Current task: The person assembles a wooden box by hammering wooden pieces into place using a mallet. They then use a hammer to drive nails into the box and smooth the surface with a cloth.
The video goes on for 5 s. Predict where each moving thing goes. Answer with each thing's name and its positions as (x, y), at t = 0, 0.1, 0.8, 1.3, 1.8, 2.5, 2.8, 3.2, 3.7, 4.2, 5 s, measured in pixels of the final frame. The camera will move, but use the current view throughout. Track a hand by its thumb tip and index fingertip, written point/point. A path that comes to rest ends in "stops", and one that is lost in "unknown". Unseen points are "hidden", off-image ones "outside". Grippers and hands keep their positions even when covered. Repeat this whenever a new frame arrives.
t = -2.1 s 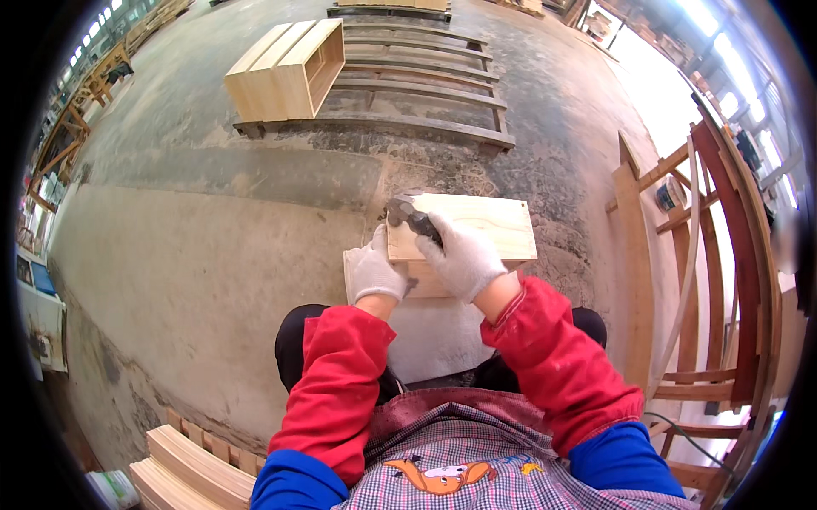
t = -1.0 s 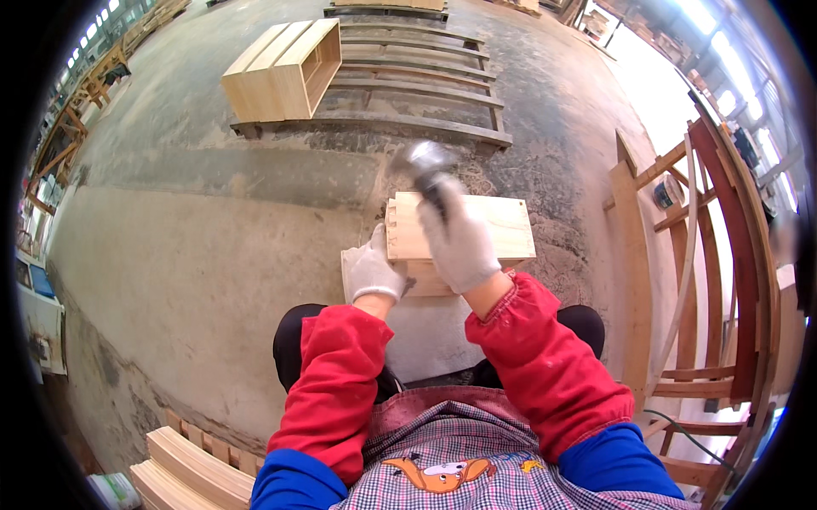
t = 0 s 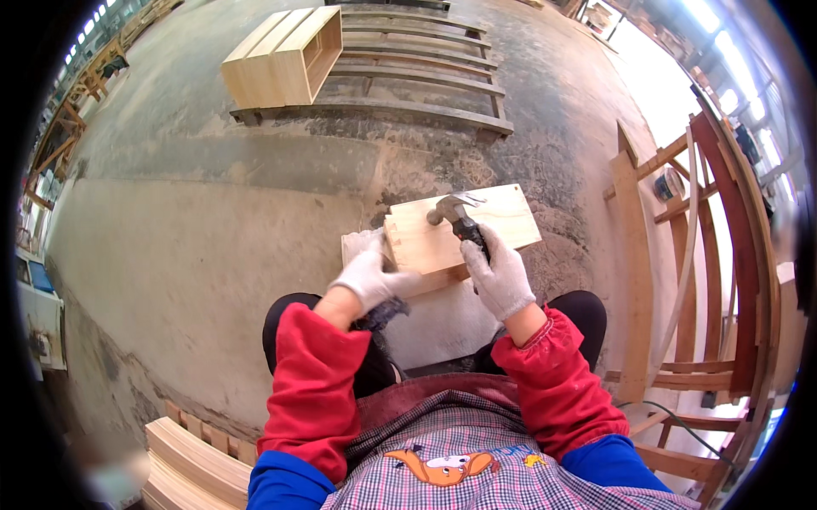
claw hammer with black handle: (462, 226) (461, 228) (416, 219) (418, 209) (427, 226) (424, 218) (408, 224) (417, 232) (429, 228) (429, 258) (424, 268)
dark blue patterned cloth: (386, 310) (372, 304) (388, 294) (387, 295) (384, 289) (380, 287) (380, 286) (379, 287) (379, 286) (380, 285) (361, 268)
left hand: (421, 276)/(391, 232) (406, 267)/(383, 232) (413, 252)/(384, 219) (408, 250)/(387, 220) (389, 232)/(387, 216) (377, 231)/(382, 217) (378, 228)/(385, 215) (375, 231)/(381, 218) (375, 229)/(381, 215) (375, 230)/(381, 216) (386, 223)/(382, 220)
right hand: (465, 246)/(470, 227) (464, 251)/(468, 232) (432, 251)/(436, 214) (430, 241)/(438, 205) (435, 257)/(441, 227) (438, 260)/(444, 226) (429, 253)/(432, 225) (434, 267)/(439, 233) (439, 276)/(448, 231) (440, 293)/(446, 258) (436, 298)/(444, 258)

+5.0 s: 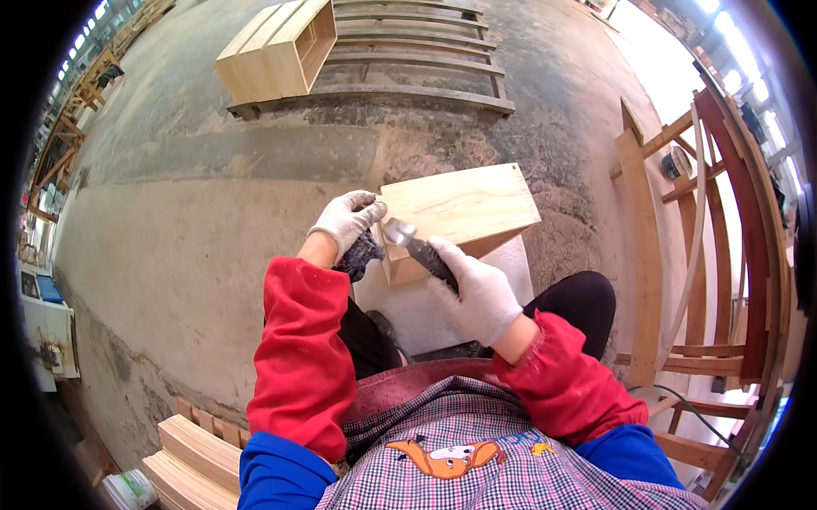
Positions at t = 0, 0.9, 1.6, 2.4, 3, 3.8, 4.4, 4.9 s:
claw hammer with black handle: (420, 251) (408, 241) (418, 254) (403, 229) (414, 178) (402, 189) (410, 224) (494, 232)
dark blue patterned cloth: (360, 255) (357, 256) (359, 264) (361, 257) (360, 257) (362, 257) (354, 258) (351, 275)
left hand: (383, 208)/(380, 205) (378, 213)/(376, 207) (379, 209)/(378, 204) (362, 201)/(373, 201) (360, 201)/(368, 200) (364, 211)/(373, 199) (356, 212)/(366, 199) (376, 239)/(361, 200)
right hand: (433, 282)/(440, 240) (428, 274)/(430, 235) (437, 279)/(438, 243) (419, 254)/(420, 222) (418, 220)/(424, 183) (404, 226)/(410, 192) (426, 256)/(432, 229) (498, 262)/(504, 244)

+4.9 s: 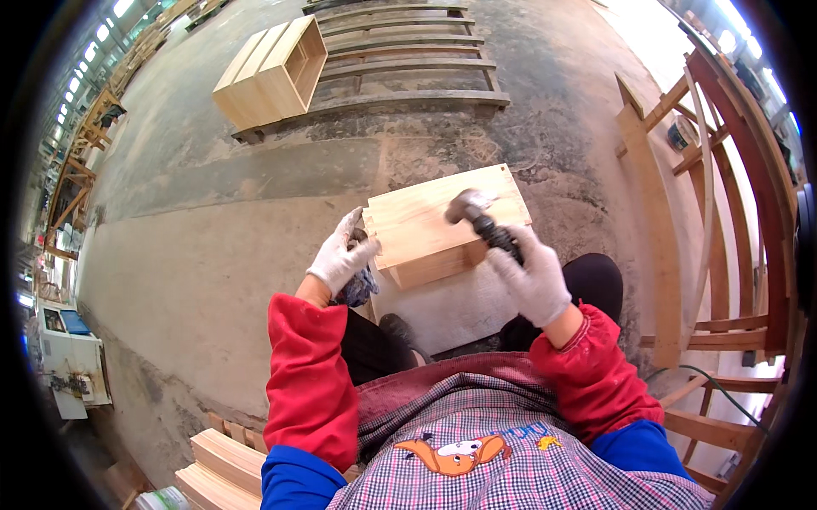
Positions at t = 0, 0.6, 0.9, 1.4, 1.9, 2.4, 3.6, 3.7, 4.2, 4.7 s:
claw hammer with black handle: (485, 226) (502, 220) (499, 224) (484, 237) (504, 231) (511, 234) (423, 229) (427, 222) (308, 247) (323, 240)
dark blue patterned cloth: (357, 280) (351, 271) (346, 261) (260, 282) (330, 464) hidden hidden hidden hidden hidden
left hand: (377, 245)/(361, 209) (363, 219)/(355, 211) (356, 204)/(352, 212) (253, 242)/(246, 243) (314, 445)/(310, 446) (285, 310)/(272, 298) (460, 265)/(460, 240) (439, 273)/(436, 253) (336, 253)/(317, 231) (345, 252)/(334, 229)
right hand: (491, 255)/(497, 237) (506, 247)/(506, 238) (501, 251)/(505, 235) (486, 263)/(493, 238) (497, 260)/(505, 236) (506, 264)/(510, 243) (438, 253)/(442, 226) (439, 257)/(444, 226) (478, 236)/(488, 197) (479, 242)/(485, 200)

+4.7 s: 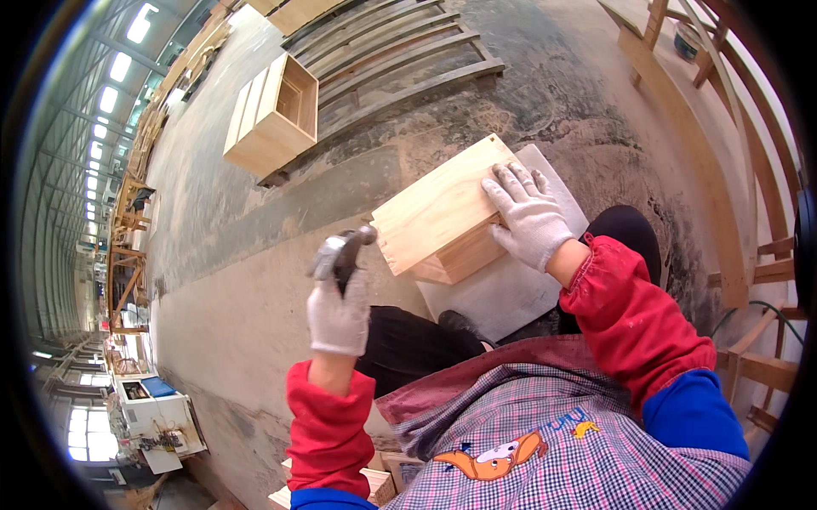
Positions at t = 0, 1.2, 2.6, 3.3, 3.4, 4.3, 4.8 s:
claw hammer with black handle: (342, 265) (343, 229) (354, 274) (497, 187) (502, 181) (409, 153) (370, 451)
light wooden box frame: (447, 210) (445, 208) (449, 210) (437, 205) (433, 201) (459, 210) (466, 202)
left hand: (364, 271)/(352, 252) (354, 229)/(346, 223) (374, 280)/(370, 267) (504, 199)/(496, 187) (511, 190)/(498, 184) (425, 159)/(417, 165) (382, 452)/(382, 456)
right hand: (499, 224)/(493, 180) (503, 221)/(491, 179) (505, 209)/(500, 167) (520, 197)/(516, 169) (521, 199)/(514, 171) (523, 203)/(518, 177) (553, 196)/(545, 177)

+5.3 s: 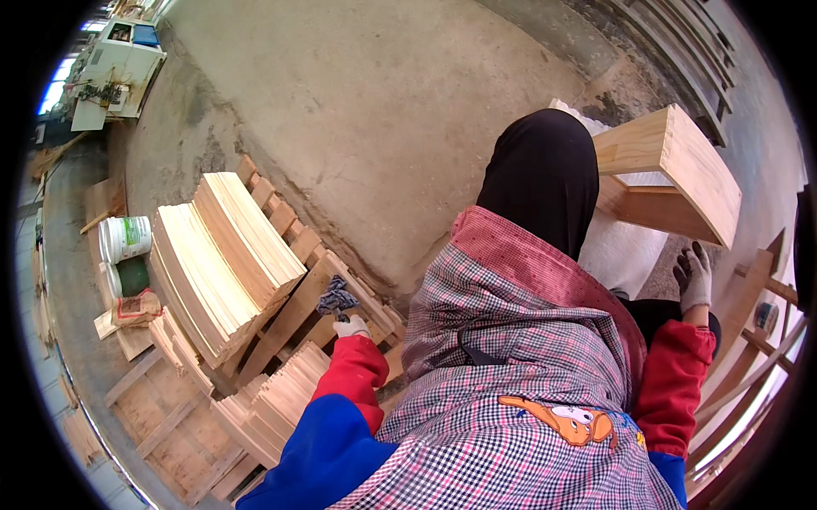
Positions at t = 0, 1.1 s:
left hand: (352, 317)/(340, 322) (692, 169)/(714, 140)
right hand: (690, 253)/(693, 241) (725, 319)/(744, 308)

